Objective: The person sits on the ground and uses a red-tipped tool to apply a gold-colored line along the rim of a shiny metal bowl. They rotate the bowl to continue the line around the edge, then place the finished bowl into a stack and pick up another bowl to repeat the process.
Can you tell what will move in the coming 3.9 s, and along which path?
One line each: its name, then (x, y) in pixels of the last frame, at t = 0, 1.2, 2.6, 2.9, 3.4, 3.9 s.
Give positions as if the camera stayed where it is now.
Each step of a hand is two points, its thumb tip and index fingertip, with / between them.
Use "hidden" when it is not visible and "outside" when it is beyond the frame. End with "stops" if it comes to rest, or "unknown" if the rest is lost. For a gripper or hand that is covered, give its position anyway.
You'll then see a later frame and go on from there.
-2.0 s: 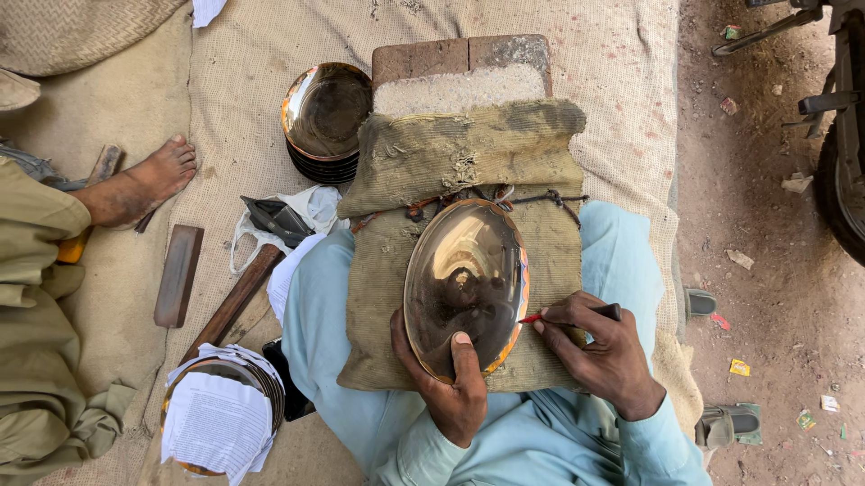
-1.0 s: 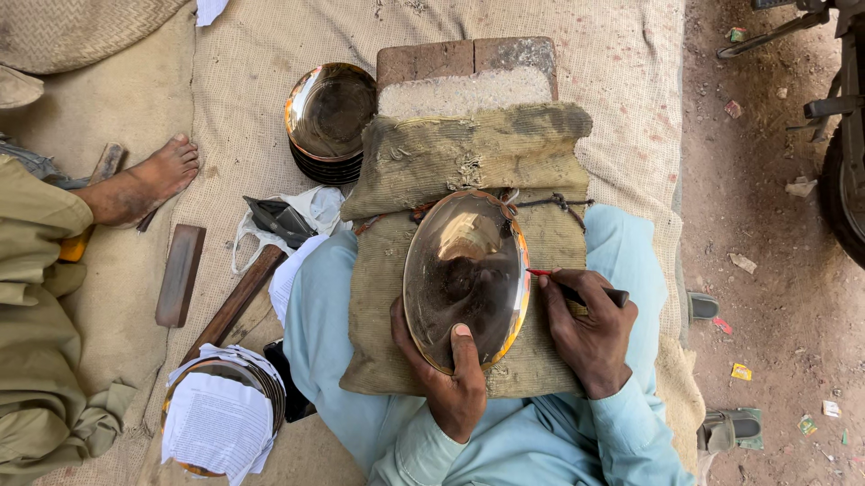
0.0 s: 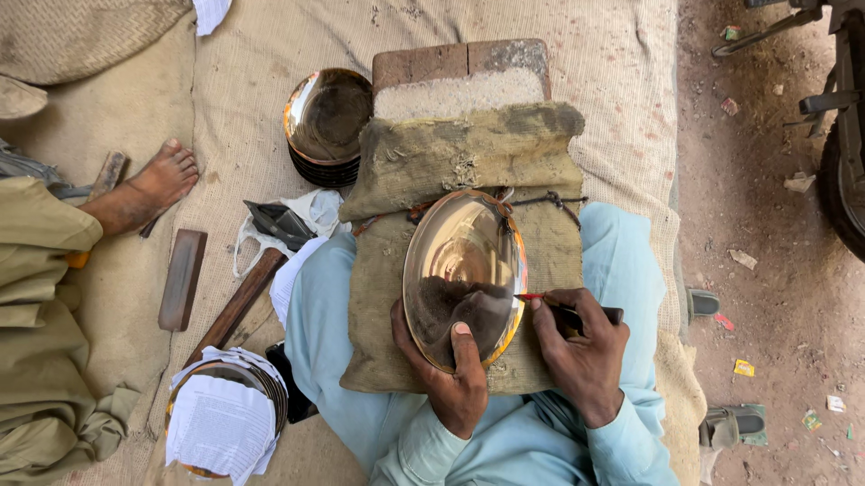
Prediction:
red-tipped tool with dark handle: (569, 306) (569, 303) hidden (595, 283) (583, 283) (580, 281)
left hand: (459, 329)/(399, 299) (460, 330)/(399, 301) (446, 309)/(438, 269) (452, 326)/(399, 259) (455, 330)/(401, 281) (456, 335)/(402, 283)
right hand: (538, 304)/(550, 299) (543, 313)/(548, 306) (682, 341)/(669, 318) (560, 284)/(570, 273) (551, 282)/(562, 271) (549, 280)/(554, 272)

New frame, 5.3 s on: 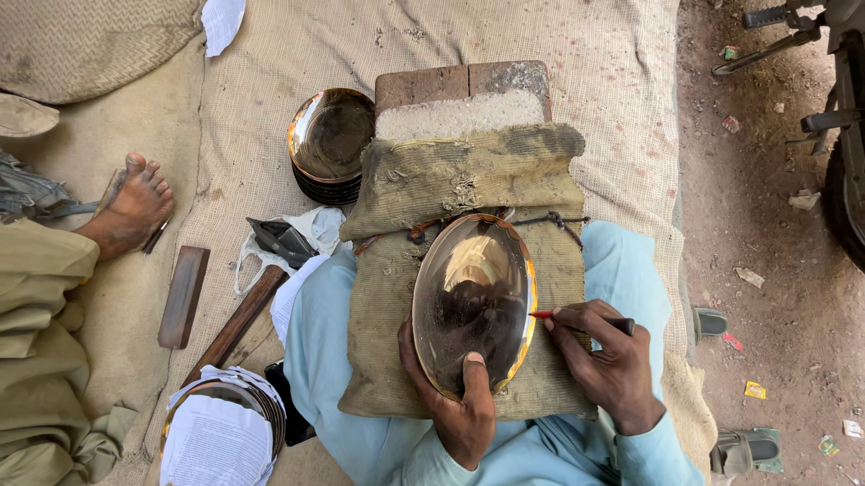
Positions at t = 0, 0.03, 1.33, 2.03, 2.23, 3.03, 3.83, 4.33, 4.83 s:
red-tipped tool with dark handle: (582, 321) (583, 320) (579, 337) (584, 306) (581, 301) (586, 317) (580, 321) (580, 320) (585, 304)
left hand: (472, 360)/(409, 316) (472, 360)/(409, 316) (475, 361)/(411, 319) (464, 343)/(407, 312) (464, 342)/(407, 312) (467, 342)/(409, 313) (471, 343)/(410, 315) (452, 335)/(414, 269) (469, 342)/(410, 314)
right hand: (551, 324)/(555, 317) (552, 327)/(556, 317) (549, 347)/(552, 336) (552, 302)/(560, 296) (551, 297)/(555, 291) (555, 315)/(562, 309) (549, 329)/(552, 318) (553, 333)/(554, 322) (553, 297)/(560, 291)

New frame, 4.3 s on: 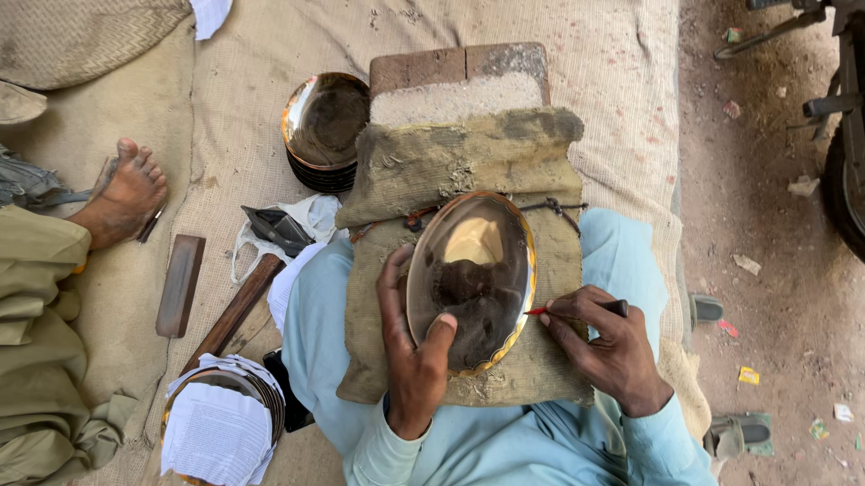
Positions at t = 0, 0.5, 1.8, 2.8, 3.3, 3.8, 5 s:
shiny metal bowl: (470, 282) (472, 285) (478, 282) (479, 277) (483, 291) (499, 283) (496, 277)
red-tipped tool with dark handle: (576, 311) (581, 294) (603, 241) (576, 213) (600, 265) (610, 238) (615, 254)
left hand: (448, 325)/(409, 259) (464, 332)/(405, 304) (422, 325)/(397, 292) (408, 321)/(401, 297) (512, 386)/(476, 381) (489, 368)/(449, 362) (510, 366)/(469, 362)
right hand: (548, 323)/(549, 312) (548, 287)/(556, 281) (569, 252)/(572, 241) (554, 231)/(547, 221) (571, 273)/(574, 266) (581, 253)/(583, 247) (584, 262)/(585, 258)

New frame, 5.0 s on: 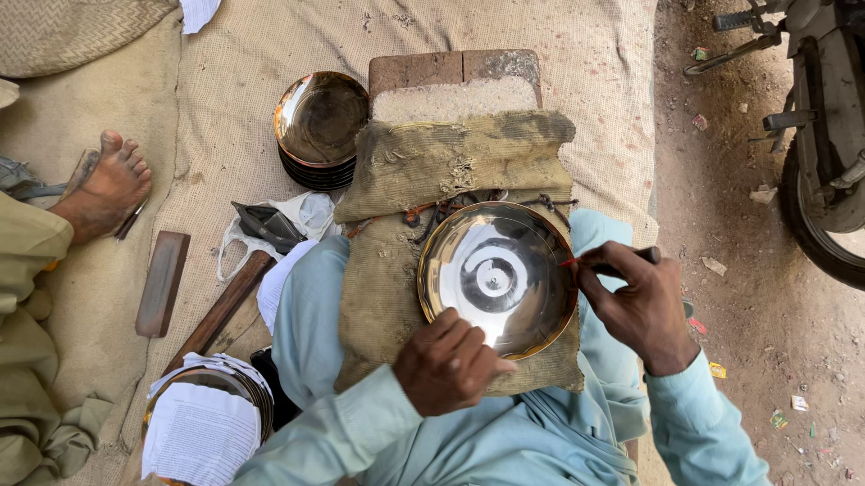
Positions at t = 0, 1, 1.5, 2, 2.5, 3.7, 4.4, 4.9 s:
red-tipped tool with dark handle: (610, 259) (617, 270) (609, 251) (599, 234) (605, 248) (614, 264) (615, 285) (613, 296)
left hand: (510, 367)/(469, 364) (510, 362)/(470, 368) (442, 344)/(434, 303) (436, 334)/(426, 300) (455, 351)/(434, 318) (486, 357)/(452, 351) (514, 372)/(483, 355) (519, 375)/(484, 366)
right hand: (580, 267)/(582, 263) (584, 272)/(588, 274) (583, 261)/(585, 252) (578, 249)/(578, 240) (581, 257)/(584, 253) (588, 270)/(590, 268) (588, 285)/(592, 283) (586, 294)/(589, 291)

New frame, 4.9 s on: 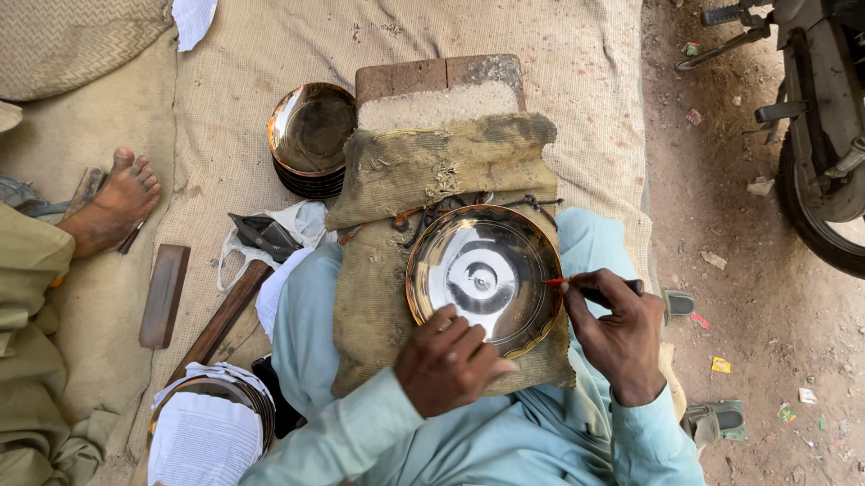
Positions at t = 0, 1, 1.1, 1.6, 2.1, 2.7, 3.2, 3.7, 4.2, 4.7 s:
red-tipped tool with dark handle: (595, 285) (571, 235) (571, 233) (579, 250) (584, 255) (582, 253) (584, 255) (581, 264) (579, 268) (574, 251)
left hand: (504, 368)/(470, 360) (414, 337)/(411, 291) (416, 338)/(409, 297) (435, 358)/(410, 324) (434, 355)/(412, 322) (438, 343)/(414, 326) (457, 348)/(418, 346) (470, 362)/(424, 356) (451, 359)/(422, 351) (420, 350)/(411, 309)
right hand: (568, 285)/(571, 282) (552, 248)/(553, 240) (552, 247)/(554, 240) (558, 259)/(561, 254) (562, 260)/(565, 258) (558, 259)/(560, 256) (561, 259)/(563, 257) (559, 267)/(559, 264) (555, 272)/(560, 269) (552, 261)/(557, 251)

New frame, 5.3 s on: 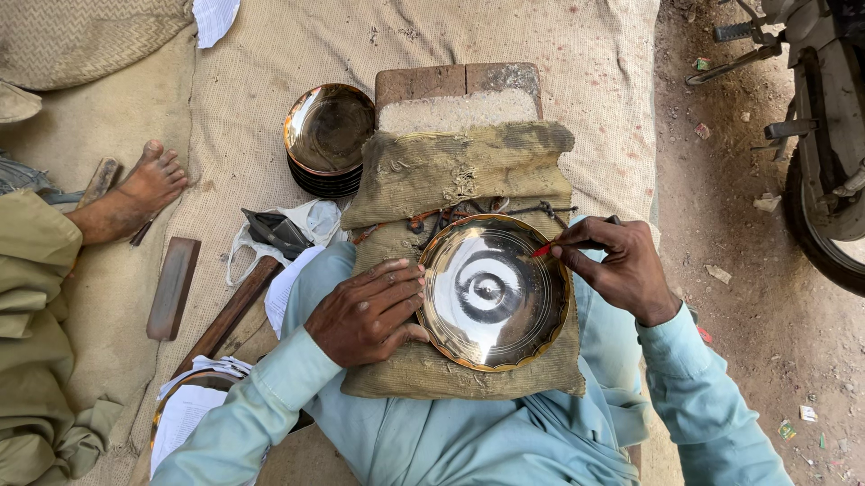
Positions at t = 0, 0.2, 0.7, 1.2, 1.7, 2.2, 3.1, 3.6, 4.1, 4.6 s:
shiny metal bowl: (492, 292) (494, 288) (496, 287) (493, 286) (495, 284) (499, 288) (493, 282) (489, 287) (282, 246) (336, 131)
red-tipped tool with dark handle: (576, 238) (587, 249) (594, 261) (595, 280) (598, 280) (596, 265) (596, 291) (592, 301) (582, 302) (582, 308)
left hand: (426, 337)/(423, 296) (448, 351)/(415, 335) (458, 360)/(438, 320) (515, 371)/(476, 365) (493, 371)/(451, 364) (435, 343)/(422, 302) (494, 364)/(458, 364) (433, 282)/(396, 257) (226, 274)/(223, 262) (239, 256)/(219, 248)
right hand: (556, 252)/(560, 247) (567, 260)/(569, 255) (572, 267)/(575, 262) (573, 285)/(575, 280) (577, 281)/(579, 277) (576, 270)/(578, 267) (575, 290)/(579, 287) (579, 300)/(586, 291) (574, 302)/(580, 289) (582, 311)/(586, 304)

